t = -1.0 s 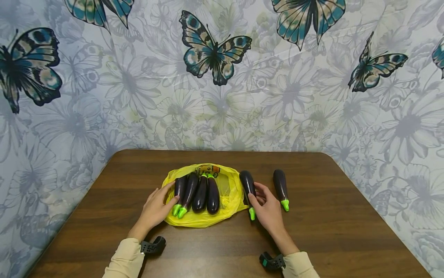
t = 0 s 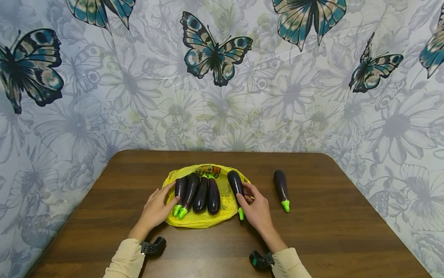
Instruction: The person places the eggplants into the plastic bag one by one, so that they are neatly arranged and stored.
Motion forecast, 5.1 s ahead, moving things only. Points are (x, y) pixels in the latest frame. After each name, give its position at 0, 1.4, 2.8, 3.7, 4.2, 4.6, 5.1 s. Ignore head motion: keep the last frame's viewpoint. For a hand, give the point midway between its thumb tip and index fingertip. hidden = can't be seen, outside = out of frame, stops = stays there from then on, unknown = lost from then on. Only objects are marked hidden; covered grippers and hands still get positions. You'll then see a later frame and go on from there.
dark purple eggplant with green stem: (238, 192) (227, 192) stops
right hand: (239, 189) (228, 190) (226, 192) (228, 192) (233, 192) (239, 191) (250, 188)

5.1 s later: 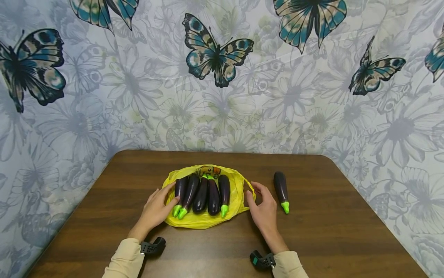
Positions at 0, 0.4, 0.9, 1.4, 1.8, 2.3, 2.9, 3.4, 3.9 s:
right hand: (250, 189) (258, 188) (265, 187) (274, 186) (280, 187) (282, 189) (281, 190) (278, 192) (277, 191)

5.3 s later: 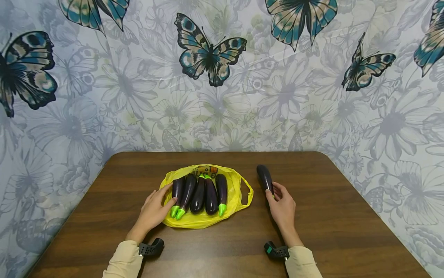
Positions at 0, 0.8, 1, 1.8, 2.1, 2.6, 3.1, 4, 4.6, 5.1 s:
dark purple eggplant with green stem: (267, 184) (264, 182) (263, 181) (256, 182) (252, 183) (247, 184) (243, 187) (237, 190) (234, 191) (232, 191)
right hand: (270, 188) (267, 187) (266, 187) (260, 189) (257, 190) (252, 192) (248, 194) (241, 197) (237, 200) (236, 202)

